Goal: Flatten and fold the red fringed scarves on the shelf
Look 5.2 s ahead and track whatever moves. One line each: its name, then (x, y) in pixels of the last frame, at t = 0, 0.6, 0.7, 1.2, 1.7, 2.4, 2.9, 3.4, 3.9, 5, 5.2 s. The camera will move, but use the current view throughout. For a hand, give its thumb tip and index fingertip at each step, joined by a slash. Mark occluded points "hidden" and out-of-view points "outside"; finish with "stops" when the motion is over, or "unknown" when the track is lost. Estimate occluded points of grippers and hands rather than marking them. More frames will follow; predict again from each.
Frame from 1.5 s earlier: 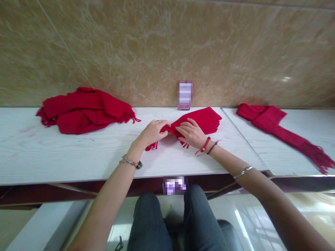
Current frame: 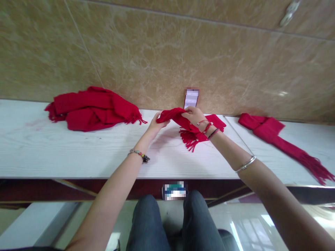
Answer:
red fringed scarf: (189, 125) (201, 117) (202, 116) (210, 125) (209, 126) (206, 131) (205, 128) (204, 130) (206, 132) (187, 128) (187, 128)
left hand: (169, 121)/(165, 111) (193, 92)/(187, 79) (196, 92)/(189, 78) (199, 125)/(208, 111) (198, 131)/(205, 122) (203, 133)/(203, 122) (202, 135)/(201, 123) (204, 134)/(201, 127) (208, 128)/(205, 120) (186, 132)/(186, 120) (188, 132)/(187, 120)
right hand: (181, 115)/(181, 115) (208, 100)/(207, 101) (212, 100)/(211, 101) (218, 112)/(224, 111) (221, 117)/(226, 113) (208, 119)/(203, 118) (210, 117)/(204, 115) (209, 126)/(203, 122) (209, 124)/(204, 120) (190, 124)/(188, 119) (191, 125)/(188, 119)

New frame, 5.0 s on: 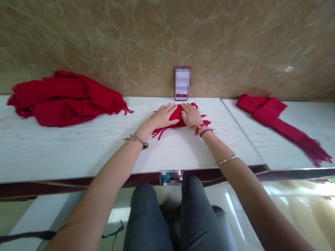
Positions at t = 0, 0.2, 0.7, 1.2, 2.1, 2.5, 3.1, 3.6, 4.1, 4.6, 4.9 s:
red fringed scarf: (178, 115) (178, 116) (182, 112) (180, 113) (177, 111) (171, 106) (173, 107) (174, 109) stops
left hand: (176, 120)/(176, 106) (178, 120)/(178, 106) (178, 121)/(182, 105) (174, 124)/(180, 107) (167, 121)/(173, 101) (164, 113)/(162, 93) (167, 111)/(164, 95) (170, 111)/(165, 95) (169, 111)/(163, 94) (172, 116)/(170, 97) (172, 122)/(171, 97)
right hand: (181, 111)/(180, 105) (182, 112)/(179, 105) (200, 99)/(195, 93) (187, 117)/(185, 104) (187, 118)/(185, 98) (184, 114)/(185, 114) (177, 116)/(180, 121) (181, 114)/(184, 120) (181, 113)/(186, 119) (183, 114)/(185, 118) (183, 115)/(184, 117)

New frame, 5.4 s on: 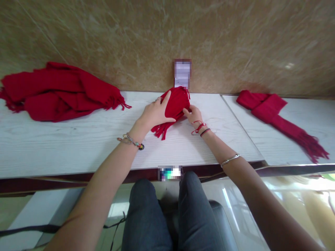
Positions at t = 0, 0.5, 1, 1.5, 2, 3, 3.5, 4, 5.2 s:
red fringed scarf: (175, 105) (176, 105) (175, 105) (175, 104) (168, 105) (165, 106) (170, 108) (171, 108) (173, 108)
left hand: (173, 120)/(169, 90) (172, 116)/(170, 91) (167, 111)/(168, 87) (164, 109)/(166, 86) (154, 111)/(162, 94) (157, 114)/(162, 93) (160, 112)/(167, 98) (167, 114)/(172, 98) (169, 115)/(173, 98)
right hand: (183, 109)/(183, 113) (184, 107)/(186, 113) (183, 113)/(184, 112) (192, 110)/(190, 108) (198, 111)/(193, 112) (198, 117)/(187, 117) (207, 117)/(196, 115) (204, 115)/(197, 113) (223, 94)/(214, 93)

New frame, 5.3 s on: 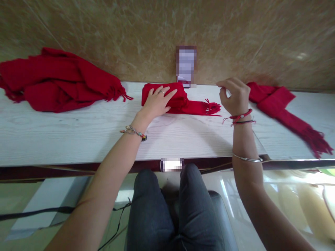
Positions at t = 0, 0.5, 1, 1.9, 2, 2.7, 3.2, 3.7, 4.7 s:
red fringed scarf: (175, 100) (174, 100) (174, 100) (169, 97) stops
left hand: (172, 108)/(176, 89) (172, 108)/(177, 90) (174, 109)/(177, 90) (187, 116)/(196, 101) (193, 124)/(203, 112) (211, 141)/(221, 130) (211, 137)/(223, 128) (213, 133)/(222, 125) (201, 116)/(208, 107)
right hand: (222, 88)/(214, 87) (218, 94)/(212, 95) (257, 69)/(259, 59) (204, 93)/(199, 92) (199, 97)/(196, 97) (206, 93)/(202, 92) (207, 93)/(203, 91) (209, 92)/(207, 90) (205, 85)/(200, 89)

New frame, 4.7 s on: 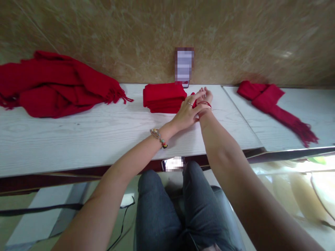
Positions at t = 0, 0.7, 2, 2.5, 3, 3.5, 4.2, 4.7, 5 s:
red fringed scarf: (170, 98) (179, 100) stops
left hand: (202, 115)/(209, 106) (186, 112)/(181, 85) (174, 109)/(178, 92) (174, 108)/(181, 95) (175, 109)/(183, 97) (174, 108)/(181, 97) (174, 108)/(181, 97) (175, 108)/(182, 96) (174, 107)/(176, 89)
right hand: (204, 85)/(199, 89) (192, 107)/(188, 103) (206, 103)/(202, 103) (214, 100)/(210, 100) (206, 105)/(203, 106) (216, 104)/(212, 105) (210, 108)/(205, 110) (199, 104)/(196, 100) (188, 109)/(188, 100)

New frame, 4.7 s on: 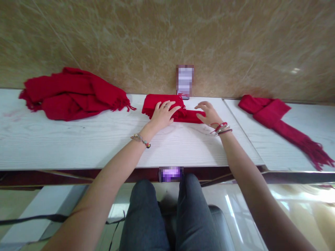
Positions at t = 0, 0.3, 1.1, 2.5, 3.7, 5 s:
red fringed scarf: (177, 109) (177, 110) (169, 111) (170, 116) (157, 116) (153, 116)
left hand: (173, 118)/(180, 106) (172, 117)/(175, 100) (154, 106)/(152, 92) (159, 120)/(163, 108) (142, 121)/(133, 99) (125, 116)/(125, 112)
right hand: (197, 115)/(195, 111) (186, 120)/(187, 111) (199, 113)/(200, 108) (188, 120)/(185, 112) (179, 124)/(176, 114) (160, 113)/(153, 111)

